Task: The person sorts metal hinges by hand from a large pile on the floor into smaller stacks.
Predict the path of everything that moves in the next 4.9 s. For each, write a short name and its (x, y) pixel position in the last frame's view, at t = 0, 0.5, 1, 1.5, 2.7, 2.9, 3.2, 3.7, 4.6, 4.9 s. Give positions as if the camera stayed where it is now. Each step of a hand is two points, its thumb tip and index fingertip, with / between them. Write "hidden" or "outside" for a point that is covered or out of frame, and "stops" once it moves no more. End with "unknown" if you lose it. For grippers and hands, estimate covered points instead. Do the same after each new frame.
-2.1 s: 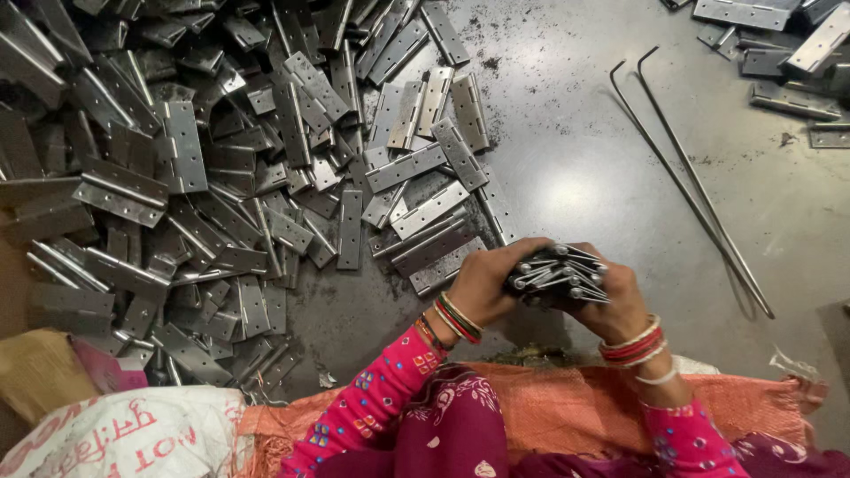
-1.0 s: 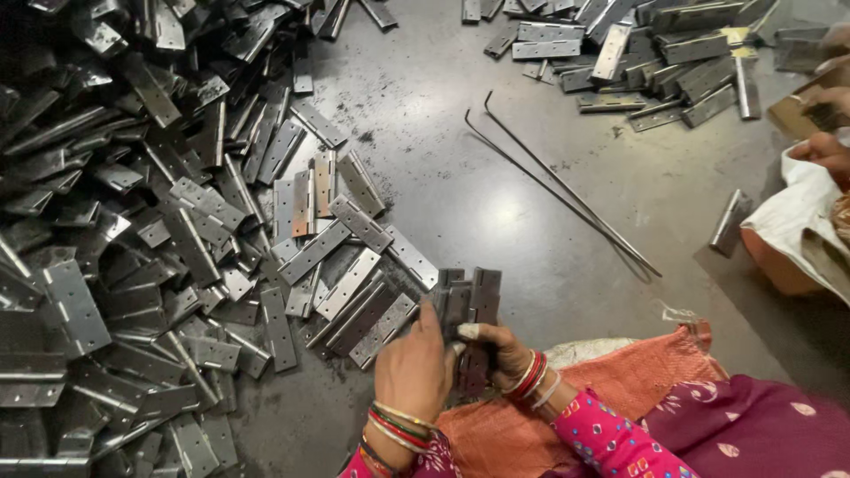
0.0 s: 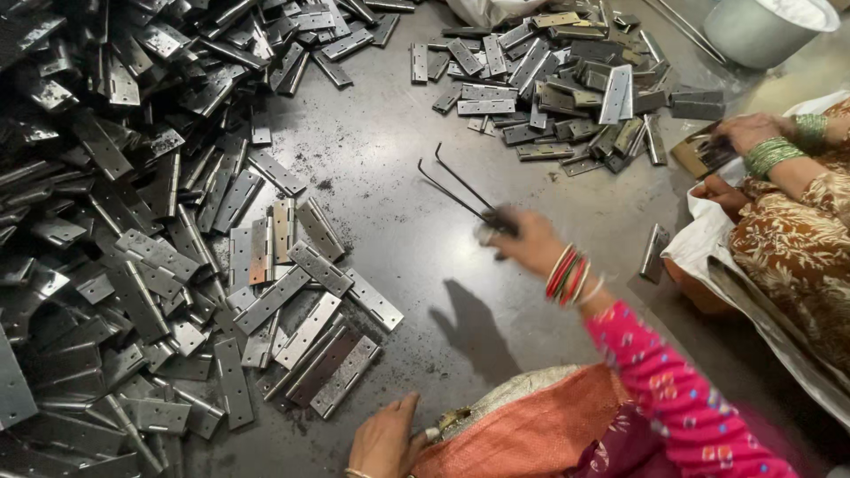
steel hinge: (301, 358) (301, 358) (301, 358) hidden (410, 385) (400, 361) (396, 380) (402, 429) (412, 333) (432, 314)
steel hinge: hidden hidden hidden hidden (330, 376) (341, 379) (336, 381) (319, 388) (331, 372) (324, 387)
steel hinge: (308, 331) (308, 331) (308, 331) (320, 322) (317, 349) stops
left hand: (424, 436)/(410, 391) (425, 416)/(408, 387) (367, 369)/(338, 350) (345, 333)/(322, 317) (364, 414)/(340, 394) (359, 399)/(333, 380) (348, 389)/(320, 373) (324, 396)/(312, 388) (331, 384)/(317, 371) (296, 397)/(296, 374)
right hand: (478, 235)/(482, 220) (454, 343)/(451, 322) (456, 349)/(451, 326) (425, 399)/(419, 385) (445, 342)/(423, 356) (442, 355)/(430, 339) (451, 332)/(442, 319) (448, 433)/(431, 386) (455, 336)/(455, 318) (458, 322)/(470, 297)

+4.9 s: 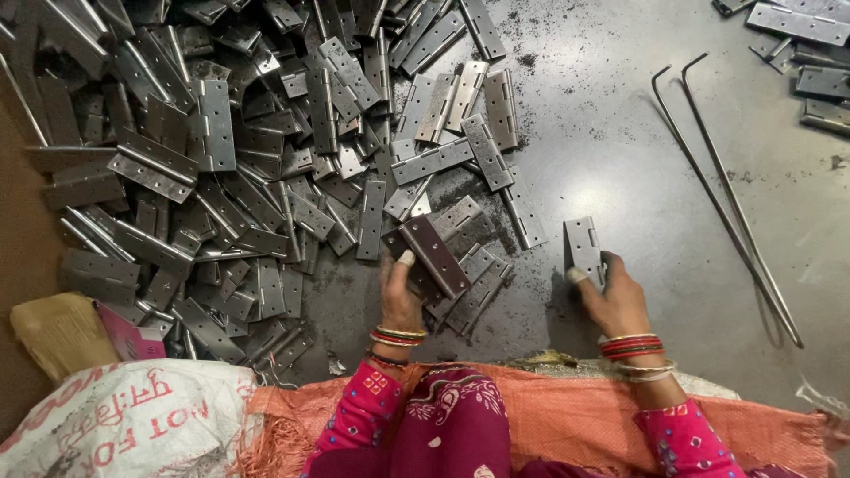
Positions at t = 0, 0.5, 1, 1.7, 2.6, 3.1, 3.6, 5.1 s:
steel hinge: (583, 255) (549, 270) (567, 260) hidden hidden hidden hidden hidden
steel hinge: (426, 259) (451, 282) (450, 282) (489, 286) hidden hidden hidden hidden
stack of steel hinges: hidden hidden hidden hidden (576, 279) (571, 279) (565, 279) (478, 307)
steel hinge: (467, 272) hidden hidden hidden (480, 272) (470, 253) (453, 284) (508, 310)
left hand: (403, 255)/(408, 235) (453, 275)/(455, 257) (454, 281)/(468, 268) (499, 283)/(496, 276) (480, 298)/(463, 267) (462, 271)/(451, 261) (433, 265)/(449, 264) (446, 262)/(463, 264)
right hand: (574, 270)/(600, 253) (572, 272)/(563, 272) (583, 266)/(577, 259) (525, 311)/(531, 269) (570, 279)/(576, 265) (565, 284)/(575, 267) (558, 282)/(566, 266) (528, 323)/(520, 297)

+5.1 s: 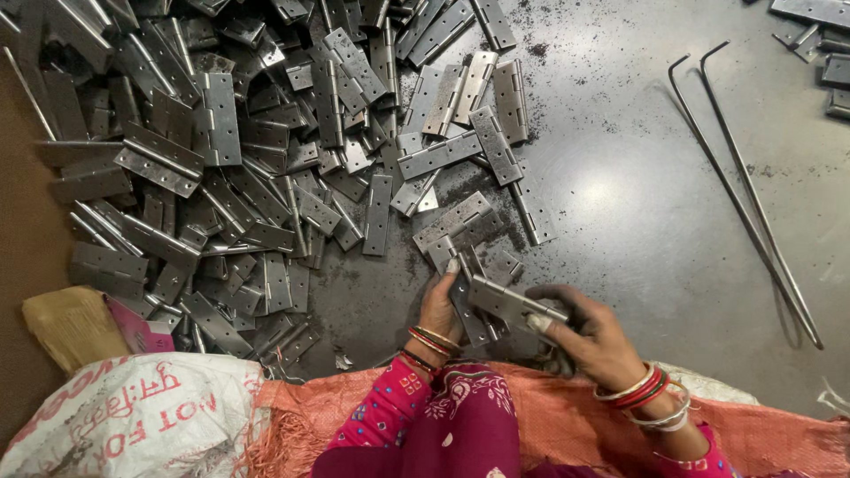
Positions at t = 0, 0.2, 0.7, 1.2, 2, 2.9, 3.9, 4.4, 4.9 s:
stack of steel hinges: (485, 303) (464, 288) (469, 290) (534, 295) (583, 266) (557, 278) (564, 283) (569, 275) (557, 296)
steel hinge: (515, 307) (537, 268) (469, 286) hidden hidden hidden hidden hidden hidden
steel hinge: (502, 268) (502, 268) (502, 268) (502, 268) (500, 279) (552, 290) hidden hidden hidden
steel hinge: (456, 226) (456, 226) (456, 226) (456, 226) (456, 226) (456, 226) (464, 228) (471, 250) (541, 309)
left hand: (453, 257)/(470, 258) (450, 257)/(471, 255) (471, 265)/(496, 269) (532, 293)/(530, 273) (505, 294)/(498, 281) (530, 303)/(537, 291) (470, 236)/(462, 226) (472, 250)/(464, 249) (535, 303)/(533, 284)
right hand: (535, 320)/(527, 293) (563, 295)/(558, 270) (524, 323)/(524, 290) (531, 315)/(524, 304) (574, 278)/(572, 271) (558, 302)/(552, 280) (566, 295)/(554, 282) (562, 303)/(555, 275) (554, 289)/(544, 278)

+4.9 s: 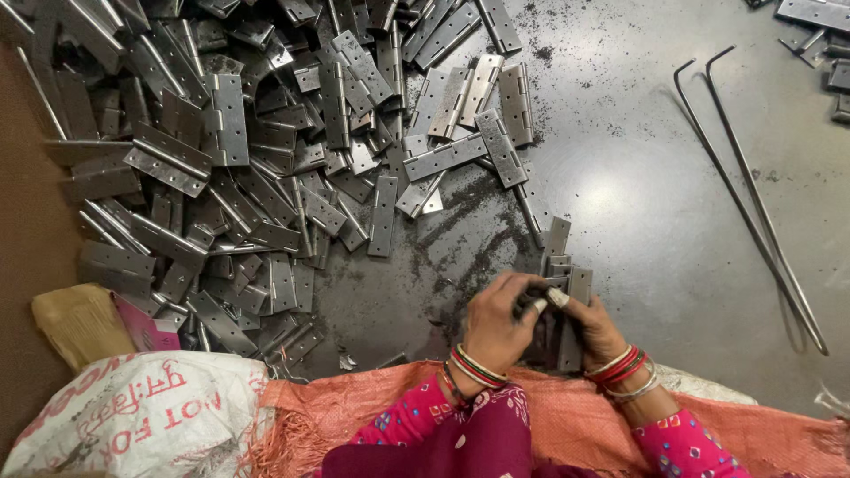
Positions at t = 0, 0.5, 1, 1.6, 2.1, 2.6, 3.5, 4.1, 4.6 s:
stack of steel hinges: (560, 299) (567, 291) (568, 291) (569, 290) (562, 279) (565, 295) (559, 299) (560, 297) (564, 294)
steel hinge: (445, 157) (450, 153) (472, 190) (479, 227) (545, 281) hidden hidden hidden hidden
steel hinge: (501, 147) (501, 147) (501, 147) (501, 147) (501, 147) (497, 145) (476, 152) (543, 266) (566, 299)
left hand: (538, 306)/(536, 287) (460, 170)/(445, 141) (457, 186)/(459, 176) (464, 234)/(456, 214) (575, 327)/(561, 305) (519, 176)/(493, 151) (479, 168)/(469, 159) (529, 275)/(526, 264) (553, 296)/(550, 290)
right hand: (557, 292)/(547, 281) (556, 291)/(553, 288) (556, 291)/(554, 286) (557, 289)/(554, 282) (584, 284)/(554, 279) (560, 288)/(557, 280) (551, 294)/(549, 284) (570, 283)/(552, 275) (574, 284)/(555, 274)

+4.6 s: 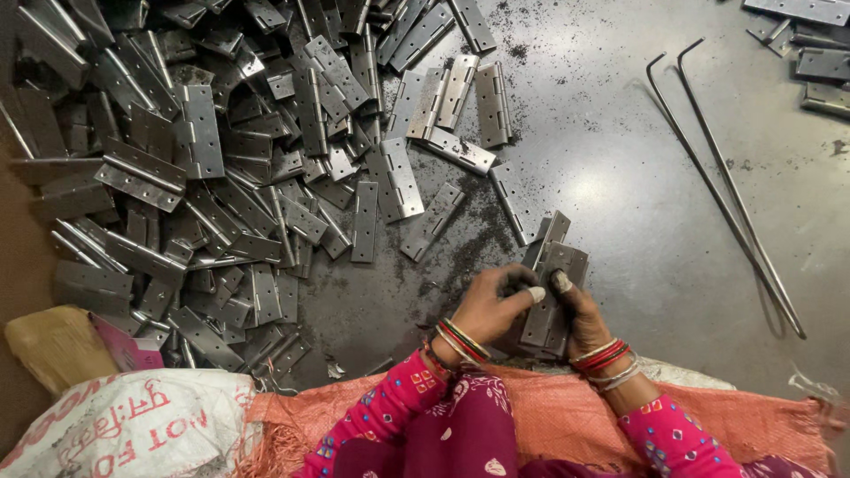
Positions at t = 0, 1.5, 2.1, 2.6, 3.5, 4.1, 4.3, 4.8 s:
steel hinge: (432, 220) (447, 213) (432, 218) (468, 254) hidden hidden hidden hidden
steel hinge: (517, 203) (517, 203) (517, 203) (517, 203) (523, 217) (484, 206) (473, 212) (458, 212)
left hand: (540, 292)/(537, 286) (452, 230)/(428, 210) (443, 223)/(431, 217) (467, 255)/(460, 243) (521, 201)/(533, 197) (478, 217)/(467, 208) (461, 234)/(453, 215) (447, 222)/(433, 214)
right hand: (561, 279)/(542, 270) (546, 289)/(544, 277) (542, 290)/(541, 275) (545, 285)/(541, 269) (543, 287)/(530, 278) (543, 293)/(534, 279) (553, 283)/(538, 276) (544, 290)/(532, 276)

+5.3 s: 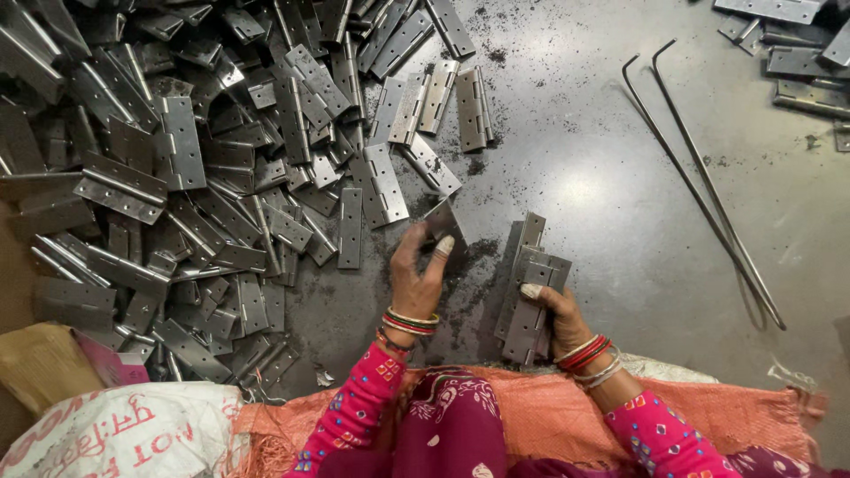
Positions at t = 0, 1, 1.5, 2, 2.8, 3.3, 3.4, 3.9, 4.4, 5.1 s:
two-pronged wire hook: (700, 183) (700, 183) (700, 183) (700, 183) (692, 178) (619, 164) (550, 170) (306, 120) (423, 213) (196, 161)
stack of steel hinges: (534, 295) (506, 296) (514, 297) (841, 152) hidden hidden hidden hidden hidden hidden
steel hinge: (442, 232) (502, 295) hidden hidden hidden hidden hidden hidden hidden hidden
steel hinge: hidden hidden hidden hidden hidden (358, 224) (358, 224) (358, 224) (402, 188) (449, 253)
left hand: (449, 238)/(438, 224) (488, 300)/(476, 283) (473, 289)/(475, 278) (466, 284)/(469, 272) (518, 327)/(515, 314) (533, 318)/(532, 306) (539, 315)/(536, 302) (543, 307)/(540, 288) (545, 309)/(548, 292) (560, 287)/(553, 275)
right hand: (533, 289)/(520, 278) (504, 283)/(493, 268) (521, 280)/(493, 272) outside (687, 252)/(714, 241) (632, 244)/(640, 224) (589, 247)/(587, 226) (392, 171)/(377, 135) (534, 281)/(524, 240) (343, 189)/(309, 160)

